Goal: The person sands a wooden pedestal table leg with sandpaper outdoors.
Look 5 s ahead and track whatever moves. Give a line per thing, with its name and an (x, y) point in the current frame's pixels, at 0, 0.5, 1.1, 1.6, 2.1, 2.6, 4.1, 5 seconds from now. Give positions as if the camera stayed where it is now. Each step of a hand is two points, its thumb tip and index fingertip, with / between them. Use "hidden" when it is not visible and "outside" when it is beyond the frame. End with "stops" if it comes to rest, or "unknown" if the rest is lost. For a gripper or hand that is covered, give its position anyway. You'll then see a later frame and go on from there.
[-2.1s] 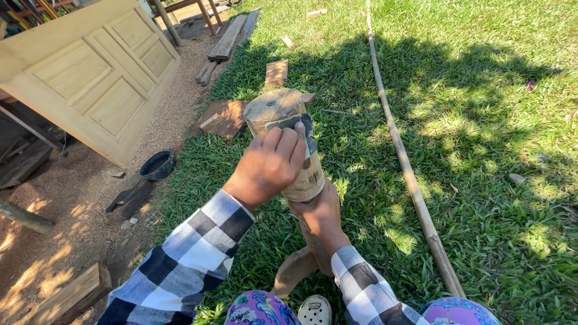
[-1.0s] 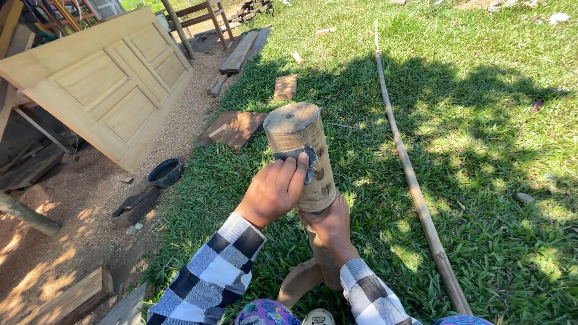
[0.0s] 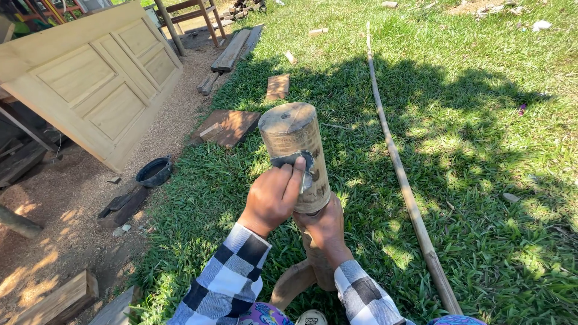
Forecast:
folded dark gray sandpaper: (298, 164) (291, 158) (291, 141) (304, 145) (317, 155) (312, 130) (305, 166) (299, 155)
left hand: (294, 178)/(299, 154) (287, 172)/(289, 148) (288, 160)/(290, 133) (301, 165)/(309, 138) (311, 167)/(316, 149) (311, 155)/(315, 135) (300, 181)/(310, 157) (292, 169)/(301, 145)

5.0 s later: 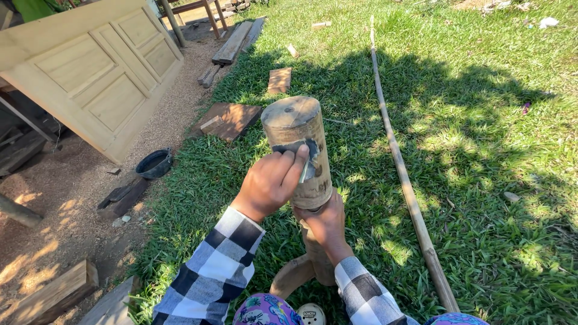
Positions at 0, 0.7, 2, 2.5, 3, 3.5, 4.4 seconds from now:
folded dark gray sandpaper: (302, 153) (287, 135) (304, 158) (311, 167) (319, 178) (321, 162) (324, 182)
left hand: (295, 167)/(304, 142) (288, 153)/(285, 126) (302, 170)/(304, 163) (310, 180)/(310, 173) (317, 189)/(319, 182) (321, 176)/(321, 171) (326, 203)/(327, 193)

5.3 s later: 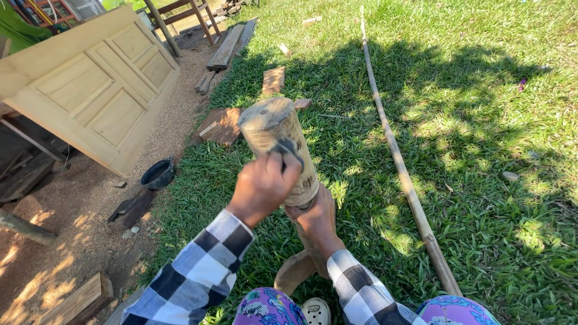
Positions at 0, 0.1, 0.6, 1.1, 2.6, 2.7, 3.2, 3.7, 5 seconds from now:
folded dark gray sandpaper: (287, 150) (287, 161) (282, 149) (289, 156) (283, 157) (284, 153) (279, 157) (287, 169) (288, 131)
left hand: (281, 159)/(280, 152) (285, 175)/(287, 168) (283, 166)/(282, 158) (285, 174)/(289, 167) (283, 164)/(282, 159) (285, 164)/(284, 159) (281, 168)/(281, 161) (283, 177)/(284, 170) (293, 143)/(291, 141)

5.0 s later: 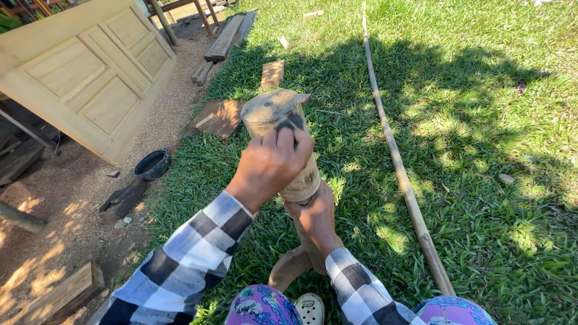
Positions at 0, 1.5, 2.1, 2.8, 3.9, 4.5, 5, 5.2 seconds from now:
folded dark gray sandpaper: (290, 125) (286, 109) (279, 116) (286, 121) (282, 112) (285, 107) (300, 91) (285, 109)
left hand: (294, 137)/(292, 135) (289, 126)/(289, 124) (282, 137)/(284, 129) (292, 136)/(290, 133) (286, 134)/(289, 126) (292, 129)/(293, 123) (310, 110)/(308, 105) (292, 131)/(294, 123)

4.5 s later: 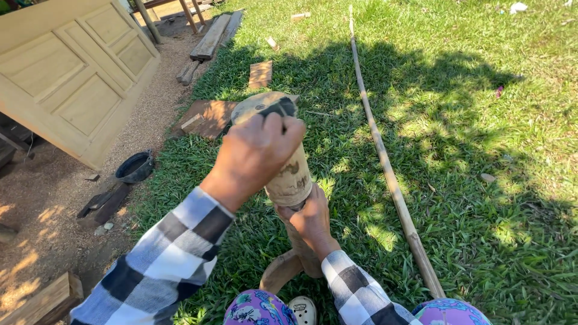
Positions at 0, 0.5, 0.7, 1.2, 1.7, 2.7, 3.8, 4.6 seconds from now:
folded dark gray sandpaper: (278, 110) (293, 94) (278, 112) (303, 146) (295, 144) (275, 146) (262, 121) (295, 155)
left hand: (285, 132)/(286, 127) (303, 113)/(301, 109) (285, 134)/(287, 126) (306, 165)/(305, 159) (296, 158)/(294, 159) (277, 158)/(277, 151) (264, 137)/(266, 128) (296, 172)/(296, 168)

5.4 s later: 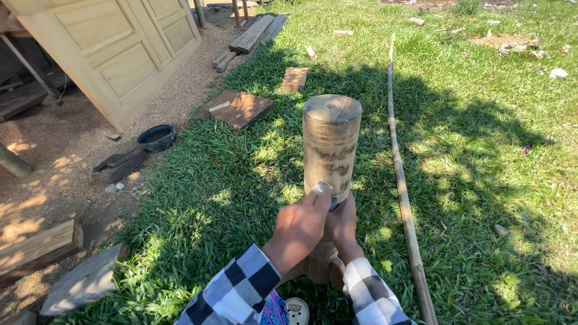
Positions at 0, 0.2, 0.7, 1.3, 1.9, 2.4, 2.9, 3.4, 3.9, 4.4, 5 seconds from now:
folded dark gray sandpaper: (323, 191) (312, 220) hidden hidden hidden (292, 227) (288, 196) (310, 152) (342, 176) (346, 178) (351, 192)
wooden pedestal table leg: (327, 190) (333, 188) (335, 200) (342, 202) (341, 210) (342, 208) (339, 212) (338, 204) (345, 208) stops
left hand: (321, 211)/(324, 198) (303, 230)/(305, 218) (287, 233)/(284, 235) (289, 237)/(287, 236) (300, 236)/(299, 236) (295, 240)/(288, 232) (293, 201)/(286, 204) (308, 165)/(305, 161) (340, 190)/(341, 173) (344, 189)/(348, 175) (347, 201)/(351, 192)
right hand: (321, 198)/(334, 186) (323, 207)/(322, 191) (315, 209)/(338, 184) (319, 206)/(329, 196) (319, 219)/(341, 198) (323, 217)/(342, 197) (319, 222)/(333, 201) (321, 218)/(342, 196) (329, 217)/(346, 195) (330, 217)/(349, 198) (328, 218)/(352, 199)

